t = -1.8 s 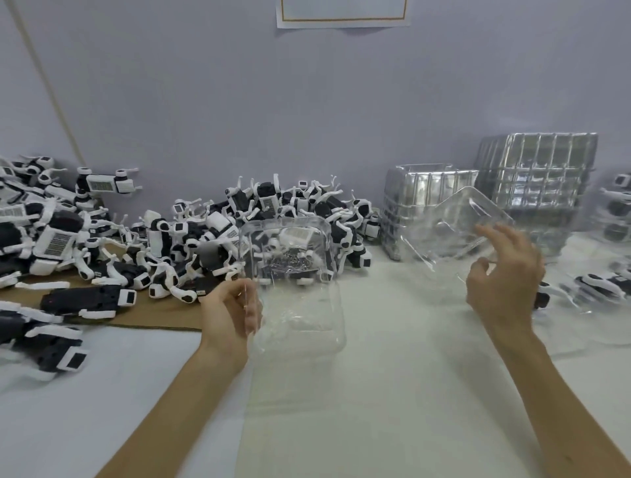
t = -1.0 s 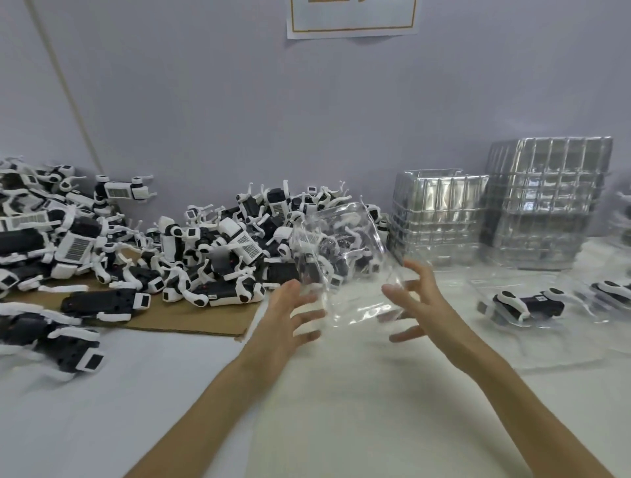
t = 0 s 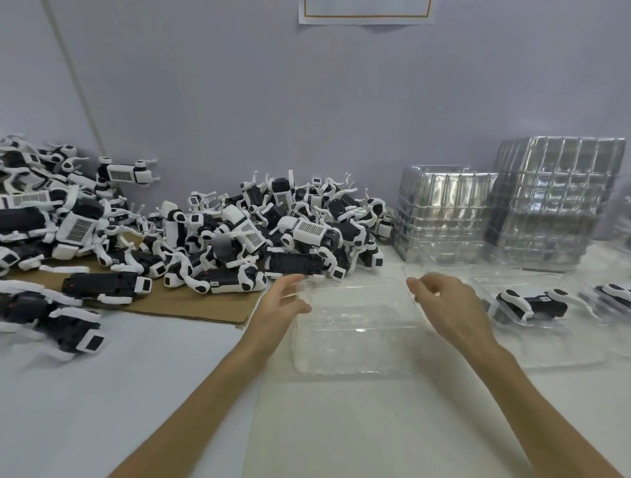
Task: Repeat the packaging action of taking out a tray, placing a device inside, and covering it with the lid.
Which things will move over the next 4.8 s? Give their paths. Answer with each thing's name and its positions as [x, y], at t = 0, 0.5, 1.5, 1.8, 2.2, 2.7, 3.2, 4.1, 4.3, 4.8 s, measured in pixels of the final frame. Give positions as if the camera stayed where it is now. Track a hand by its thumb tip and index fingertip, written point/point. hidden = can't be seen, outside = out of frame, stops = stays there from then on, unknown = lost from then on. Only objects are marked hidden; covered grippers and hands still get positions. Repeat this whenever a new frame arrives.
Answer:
clear plastic tray: [357, 327] [350, 328] [355, 338] [351, 339] [347, 342] [357, 338] [360, 337] [414, 338] [450, 331] [446, 332]
black and white robot dog: [309, 232] [303, 231] [353, 277] [355, 305] [357, 315] [356, 316] [359, 315] [425, 318] [458, 311] [456, 310]
left hand: [309, 307]/[309, 277] [303, 297]/[306, 279] [302, 289]/[310, 281] [299, 295]/[314, 281] [315, 305]/[328, 307] [327, 309]/[307, 278] [337, 304]/[312, 280] [298, 289]/[315, 287] [297, 292]/[311, 289] [297, 292]/[310, 292]
right hand: [410, 275]/[409, 293] [333, 258]/[311, 221] [373, 288]/[368, 259] [373, 302]/[366, 292] [370, 302]/[363, 294] [382, 292]/[387, 280] [384, 292]/[387, 273] [350, 317]/[332, 305] [389, 311]/[366, 310] [379, 309]/[362, 296]

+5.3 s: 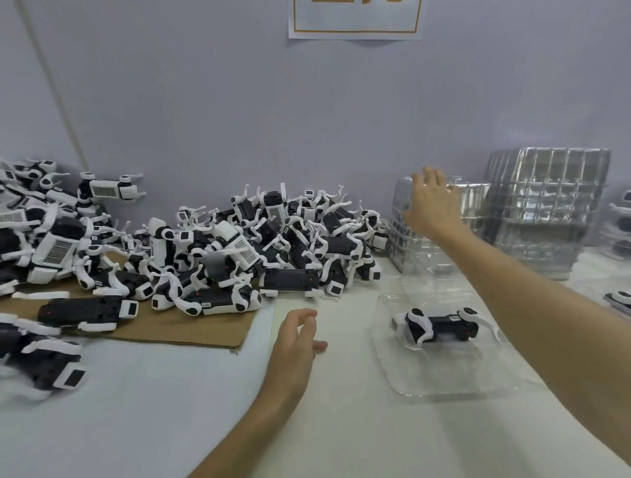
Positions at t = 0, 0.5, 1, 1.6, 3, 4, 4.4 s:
clear plastic tray: [439, 273] [440, 269] [404, 212] [330, 253] [271, 284] [291, 291] [301, 267]
clear plastic tray: hidden hidden hidden hidden [404, 245] [443, 272] [443, 272]
left hand: [308, 318]/[321, 312] [311, 319]/[321, 315] [327, 310]/[330, 310] [317, 307]/[335, 303] [242, 268]/[250, 283] [257, 312]/[255, 292] [268, 305]/[260, 294]
right hand: [411, 209]/[418, 174] [399, 261]/[417, 255] [413, 191]/[412, 185] [330, 284]/[347, 237] [411, 246]/[393, 246] [385, 318]/[393, 320] [334, 334]/[336, 305]

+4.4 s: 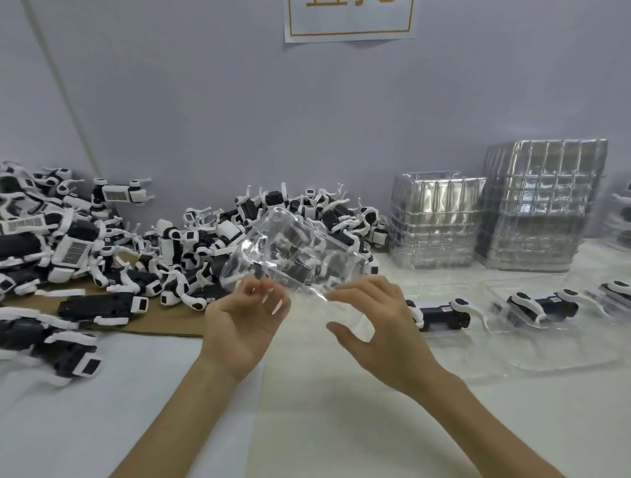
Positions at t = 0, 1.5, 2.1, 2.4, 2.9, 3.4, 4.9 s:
clear plastic tray: [294, 261] [316, 354] [312, 361] [312, 361] [314, 347] [294, 336] [301, 348]
black and white robot dog: [337, 241] [342, 222] [301, 274] [299, 279] [331, 255] [353, 247] [316, 291]
left hand: [264, 297]/[256, 287] [280, 297]/[285, 287] [279, 273]/[282, 260] [284, 280]/[276, 271] [253, 265]/[268, 277] [256, 301]/[262, 297] [260, 298]/[258, 286]
right hand: [326, 323]/[327, 296] [362, 198]/[363, 217] [330, 270]/[330, 259] [298, 326]/[301, 260] [348, 271]/[354, 242] [363, 260]/[356, 248] [333, 289]/[325, 286]

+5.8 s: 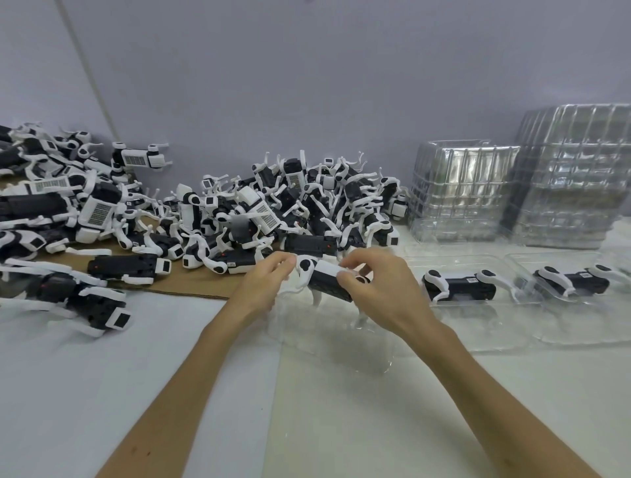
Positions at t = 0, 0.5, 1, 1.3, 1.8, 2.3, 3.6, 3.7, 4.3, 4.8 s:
clear plastic tray: [463, 307] [463, 307] [463, 307] [463, 307] [463, 307] [463, 307] [584, 311] [595, 312] [615, 301] [615, 301]
clear plastic tray: [333, 317] [333, 314] [345, 316] [343, 320] [339, 308] [338, 305] [333, 303] [333, 303] [350, 306] [461, 301]
black and white robot dog: [460, 287] [460, 287] [460, 287] [460, 287] [460, 287] [460, 287] [577, 288] [588, 287] [615, 281] [615, 281]
black and white robot dog: [330, 279] [333, 280] [339, 284] [343, 293] [343, 289] [342, 287] [338, 285] [337, 285] [352, 288] [465, 281]
clear tray with robot dog: [572, 284] [572, 284] [572, 284] [572, 284] [572, 284] [572, 284] outside outside outside outside
left hand: [291, 254]/[300, 261] [300, 256]/[312, 254] [310, 271]/[320, 255] [302, 278]/[318, 269] [307, 287]/[318, 269] [310, 278]/[319, 267] [298, 273]/[305, 268] [296, 270]/[305, 268] [299, 263]/[308, 270] [323, 270]/[341, 275]
right hand: [342, 271]/[340, 273] [344, 276]/[334, 263] [354, 279]/[339, 267] [355, 284]/[343, 274] [369, 271]/[348, 254] [365, 272]/[360, 262] [446, 271]/[429, 276] [471, 278]/[457, 287] [493, 255]/[477, 260] [379, 291]/[361, 268]

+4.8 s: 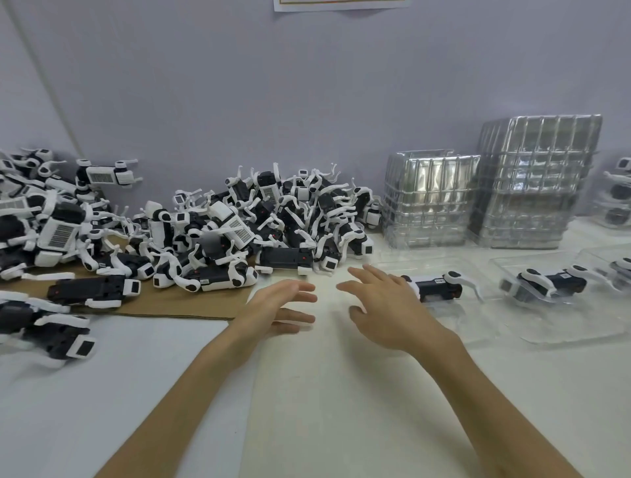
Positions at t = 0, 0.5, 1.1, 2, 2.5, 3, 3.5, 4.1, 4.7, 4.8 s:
clear plastic tray: [429, 307] [455, 302] stops
clear plastic tray: [429, 250] [429, 250] [427, 191] [302, 238] [303, 262] [318, 272] [315, 273] [317, 267] [295, 237] [301, 241]
black and white robot dog: [432, 288] [454, 284] stops
left hand: [296, 283]/[314, 287] [295, 288]/[312, 295] [292, 284]/[309, 291] [232, 243]/[257, 274] [251, 251]/[277, 256] [298, 268]/[311, 275] [300, 268]/[313, 266] [293, 274]/[306, 266] [246, 242]/[264, 233] [234, 236]/[272, 242]
right hand: [352, 301]/[335, 279] [388, 253]/[374, 240] [381, 197]/[395, 203] [327, 292]/[315, 272] [356, 288]/[319, 292] [318, 290]/[321, 277] [310, 297]/[310, 280] [319, 293]/[307, 257] [339, 263]/[343, 250] [348, 261]/[357, 237]

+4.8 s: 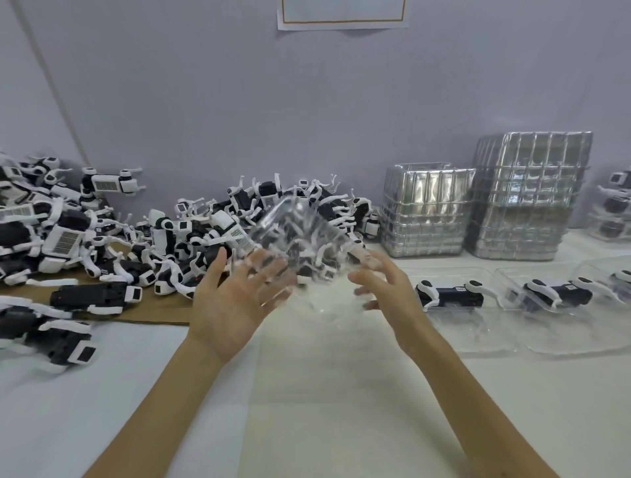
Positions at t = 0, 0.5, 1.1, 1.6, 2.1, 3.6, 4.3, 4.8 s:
clear plastic tray: [301, 251] [319, 271] [318, 315] [325, 345] [327, 343] [341, 351] [332, 349] [330, 344]
black and white robot dog: hidden hidden [345, 210] [345, 210] [341, 216] [359, 210] [350, 257] [333, 273]
left hand: [236, 245]/[272, 251] [252, 256]/[283, 269] [255, 272]/[271, 261] [290, 296]/[291, 285] [287, 296]/[294, 292] [295, 298]/[303, 296] [291, 298]/[300, 294] [285, 297]/[292, 295]
right hand: [347, 271]/[356, 248] [360, 262]/[360, 239] [353, 271]/[353, 262] [348, 301]/[334, 295] [365, 243]/[364, 229] [378, 172]/[372, 193] [361, 260]/[347, 235] [334, 270]/[329, 245]

